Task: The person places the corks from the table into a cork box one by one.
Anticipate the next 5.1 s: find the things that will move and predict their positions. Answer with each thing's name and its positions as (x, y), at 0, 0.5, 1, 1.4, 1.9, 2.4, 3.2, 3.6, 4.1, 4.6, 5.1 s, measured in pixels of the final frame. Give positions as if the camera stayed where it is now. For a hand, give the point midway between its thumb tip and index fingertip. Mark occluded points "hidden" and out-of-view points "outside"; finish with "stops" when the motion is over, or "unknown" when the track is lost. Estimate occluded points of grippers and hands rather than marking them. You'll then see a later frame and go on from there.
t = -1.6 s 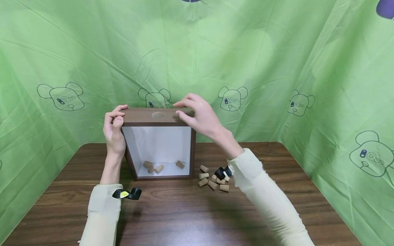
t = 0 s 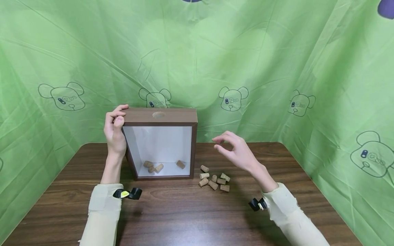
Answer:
tan cork: (214, 178) (214, 178) (214, 178) (214, 178) (214, 179) (214, 178) (213, 176) (212, 172) (213, 160) (212, 146) (207, 135)
right hand: (213, 145) (213, 158) (212, 169) (212, 173) (213, 179) (213, 179) (214, 174) (214, 170) (215, 159) (216, 146) (212, 135)

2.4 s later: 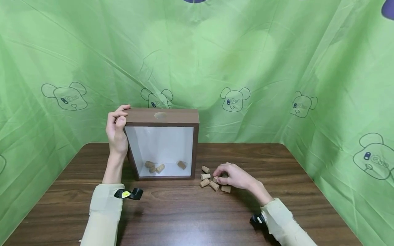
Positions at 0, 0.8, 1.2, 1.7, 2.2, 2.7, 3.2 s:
tan cork: (215, 179) (214, 177) (214, 172) (214, 161) (214, 146) (209, 135) (199, 126)
right hand: (214, 179) (215, 175) (216, 171) (217, 159) (218, 147) (213, 135) (205, 127)

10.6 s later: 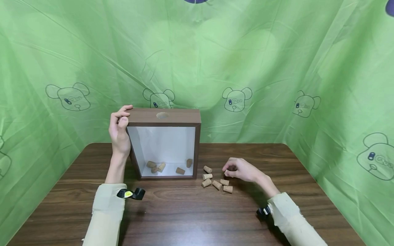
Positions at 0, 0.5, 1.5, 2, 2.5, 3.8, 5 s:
tan cork: (227, 174) (224, 168) (217, 154) (213, 146) (207, 136) (172, 109) (162, 113)
right hand: (224, 174) (220, 169) (215, 156) (211, 150) (206, 139) (168, 111) (159, 112)

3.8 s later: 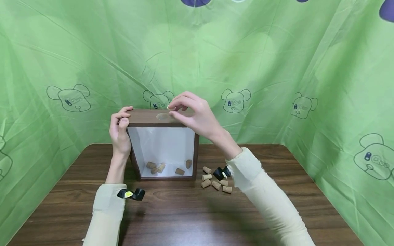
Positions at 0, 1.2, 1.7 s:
tan cork: (172, 110) (162, 114) (183, 167)
right hand: (168, 112) (159, 113) (167, 112)

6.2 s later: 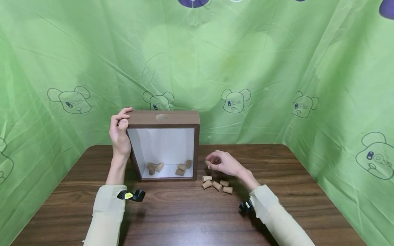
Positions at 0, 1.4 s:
tan cork: (209, 163) (210, 121)
right hand: (206, 164) (210, 122)

